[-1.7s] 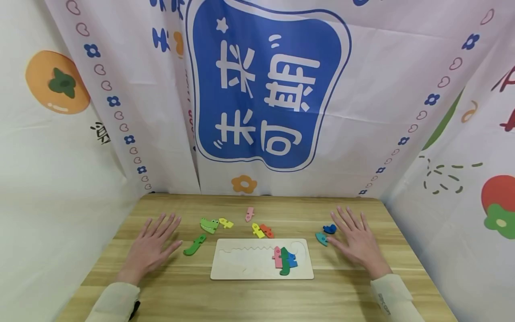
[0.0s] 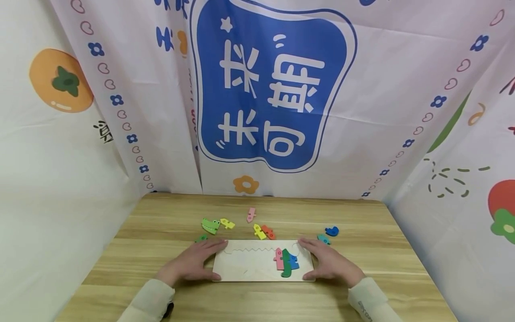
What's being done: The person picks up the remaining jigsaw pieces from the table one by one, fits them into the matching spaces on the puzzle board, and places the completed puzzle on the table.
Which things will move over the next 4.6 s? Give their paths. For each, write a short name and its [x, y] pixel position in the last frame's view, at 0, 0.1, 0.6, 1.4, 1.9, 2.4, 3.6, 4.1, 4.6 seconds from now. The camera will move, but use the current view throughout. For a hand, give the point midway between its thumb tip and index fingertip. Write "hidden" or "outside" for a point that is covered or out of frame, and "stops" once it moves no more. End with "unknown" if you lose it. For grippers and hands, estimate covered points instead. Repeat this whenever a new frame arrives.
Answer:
teal puzzle piece: [323, 239] [323, 239] [323, 239] [323, 239] [324, 241] [323, 240] [318, 233] [313, 230] [315, 229]

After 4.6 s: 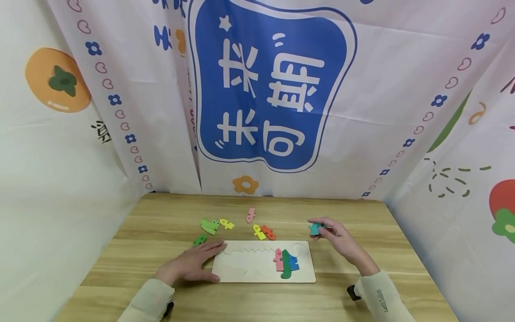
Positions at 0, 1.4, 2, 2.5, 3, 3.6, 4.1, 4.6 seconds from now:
teal puzzle piece: [315, 229] [318, 229] [315, 228] [313, 233] [306, 243] [300, 256] stops
right hand: [306, 223] [307, 225] [304, 228] [302, 232] [296, 243] [290, 256] stops

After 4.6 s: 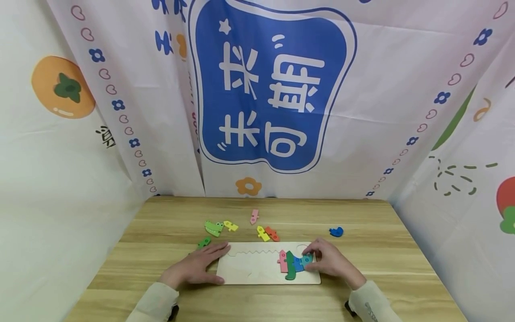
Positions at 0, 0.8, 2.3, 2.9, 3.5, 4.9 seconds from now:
right hand: [296, 260] [297, 262] [327, 239] [326, 239] [327, 234] [323, 227]

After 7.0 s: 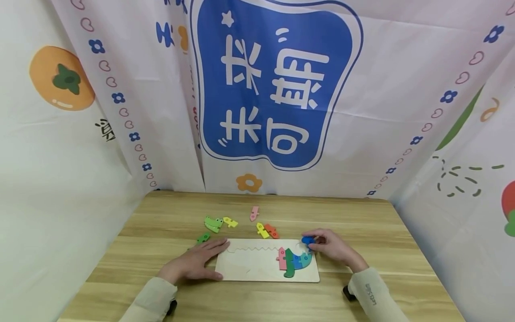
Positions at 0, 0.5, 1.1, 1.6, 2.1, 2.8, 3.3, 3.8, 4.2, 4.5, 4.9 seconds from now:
right hand: [298, 239] [296, 239] [295, 242] [295, 242] [296, 243] [296, 246] [297, 246] [297, 244] [298, 255] stops

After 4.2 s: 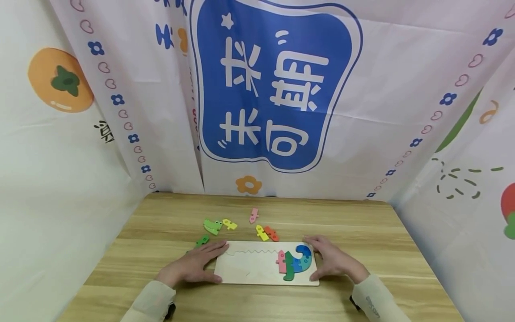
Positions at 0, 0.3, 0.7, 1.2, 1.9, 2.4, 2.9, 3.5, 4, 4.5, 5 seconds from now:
light pink puzzle piece: [253, 216] [253, 216] [253, 216] [253, 216] [253, 216] [253, 216] [253, 216] [253, 217] [249, 228] [248, 232] [247, 222]

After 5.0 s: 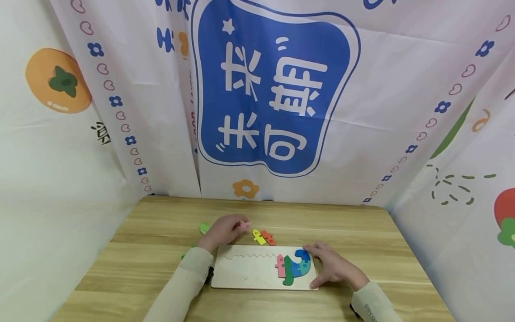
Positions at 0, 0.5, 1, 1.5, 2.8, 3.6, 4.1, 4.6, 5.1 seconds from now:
light pink puzzle piece: [244, 226] [239, 224] [243, 230] [242, 233] [242, 234] [246, 240] [249, 241] [256, 246] [266, 260]
left hand: [241, 227] [241, 224] [242, 232] [241, 234] [240, 234] [243, 240] [248, 240] [255, 246] [264, 261]

